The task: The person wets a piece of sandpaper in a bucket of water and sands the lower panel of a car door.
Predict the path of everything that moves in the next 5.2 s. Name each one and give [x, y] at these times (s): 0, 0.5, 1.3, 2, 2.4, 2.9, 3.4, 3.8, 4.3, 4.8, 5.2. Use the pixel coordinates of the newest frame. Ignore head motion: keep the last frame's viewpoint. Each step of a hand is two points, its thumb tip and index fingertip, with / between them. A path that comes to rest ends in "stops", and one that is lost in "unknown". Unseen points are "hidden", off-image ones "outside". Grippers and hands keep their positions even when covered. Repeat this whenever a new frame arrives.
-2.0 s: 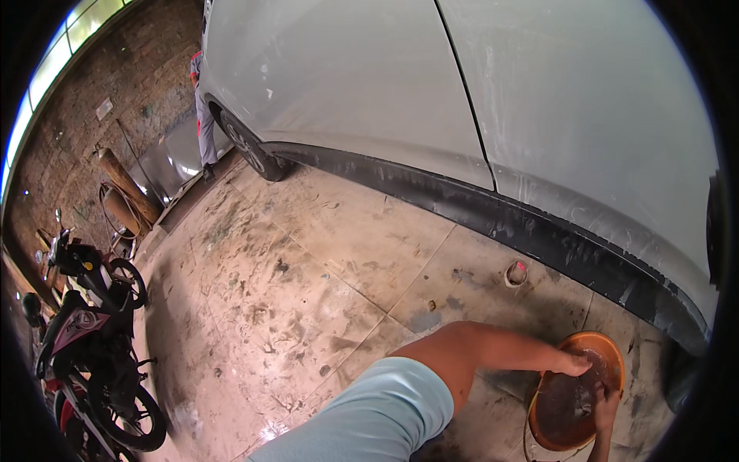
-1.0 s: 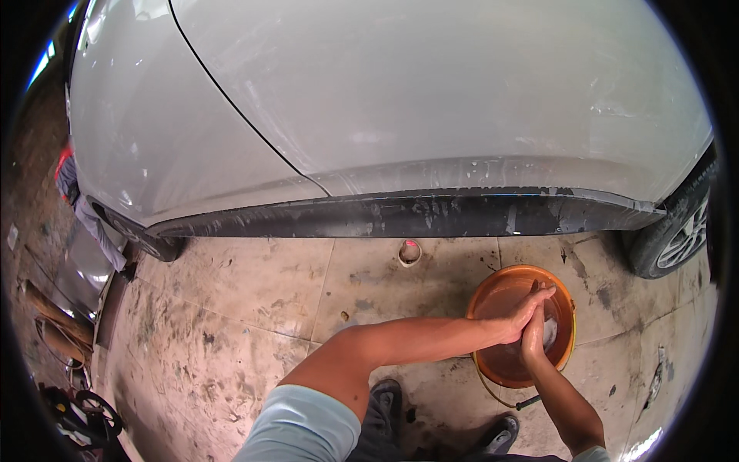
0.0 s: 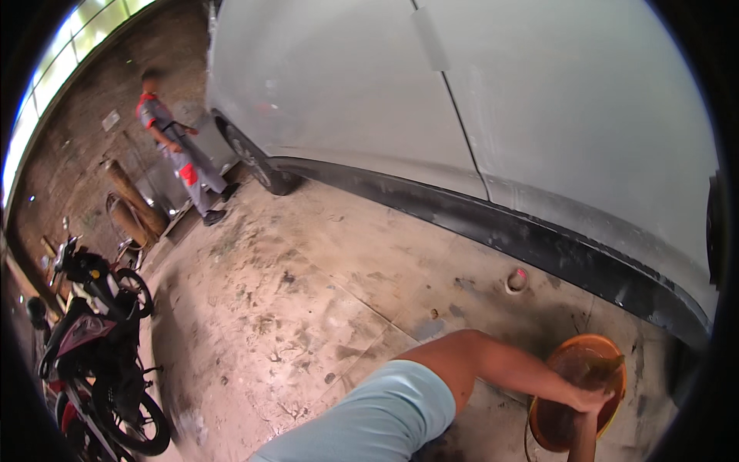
yellow sandpaper sheet with dark gray side: [598, 373] [554, 405] [541, 392] [564, 362] [457, 171] [616, 120] [636, 119] [644, 130] [608, 141] [557, 143] [568, 143]
left hand: [590, 401]/[603, 376] [538, 410]/[568, 394] [529, 382]/[538, 383] [568, 345]/[567, 353] [458, 180]/[450, 135] [617, 168]/[648, 126] [641, 174]/[660, 121] [645, 187]/[666, 136] [605, 187]/[625, 140] [575, 177]/[594, 133] [584, 181]/[600, 135]
right hand: [579, 385]/[577, 379] [541, 425]/[541, 424] [539, 411]/[539, 406] [544, 422]/[543, 419] [543, 425]/[542, 423] [549, 421]/[547, 416] [559, 396]/[556, 385] [555, 382]/[553, 376] [562, 378]/[560, 372] [577, 391]/[573, 388] [580, 397]/[575, 397]

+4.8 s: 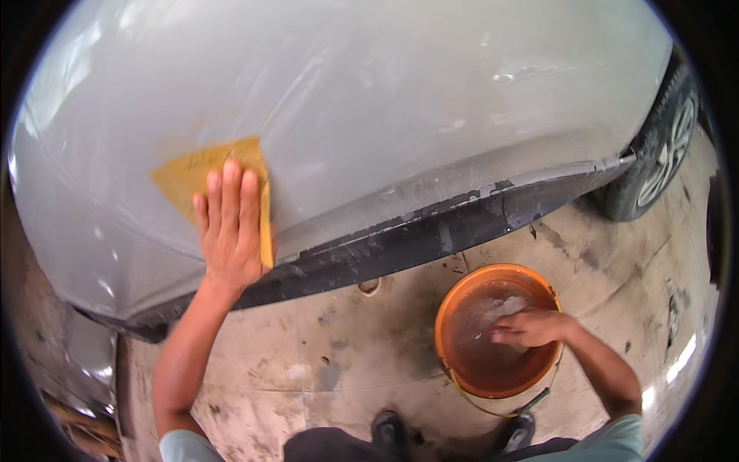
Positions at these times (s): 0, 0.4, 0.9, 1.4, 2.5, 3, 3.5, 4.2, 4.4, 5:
yellow sandpaper sheet with dark gray side: [222, 196] [225, 191] [289, 108] [264, 172] [256, 158] [281, 107] [256, 195] [278, 94] [288, 63] [308, 52]
left hand: [279, 202]/[256, 145] [286, 200]/[258, 143] [338, 158]/[312, 85] [317, 192]/[290, 129] [312, 184]/[278, 117] [338, 160]/[307, 85] [309, 198]/[282, 139] unknown
right hand: [497, 340]/[496, 333] [507, 340]/[506, 337] [498, 343]/[496, 335] [491, 353]/[489, 348] [494, 349]/[493, 339] [483, 356]/[483, 346] [489, 353]/[492, 346] [500, 353]/[500, 347] [489, 352]/[488, 344] [489, 348]/[489, 341]

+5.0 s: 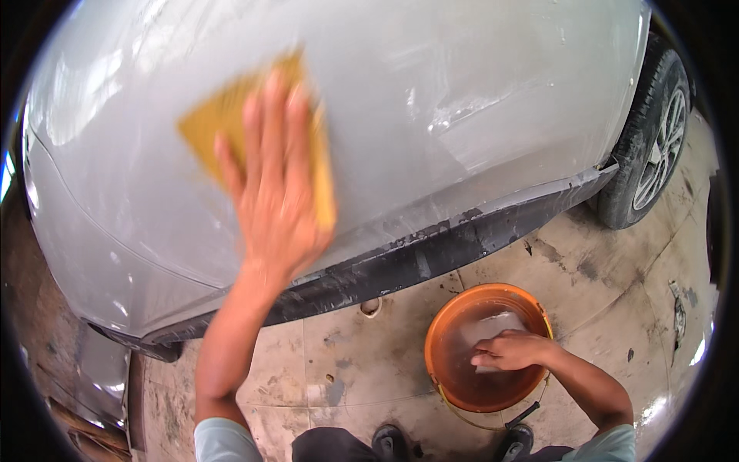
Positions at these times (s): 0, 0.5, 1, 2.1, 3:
yellow sandpaper sheet with dark gray side: [263, 136] [271, 107] [259, 143] [345, 126] [488, 148]
left hand: [324, 159]/[287, 86] [329, 156]/[300, 82] [322, 165]/[293, 87] [374, 167]/[379, 94] [518, 204]/[532, 135]

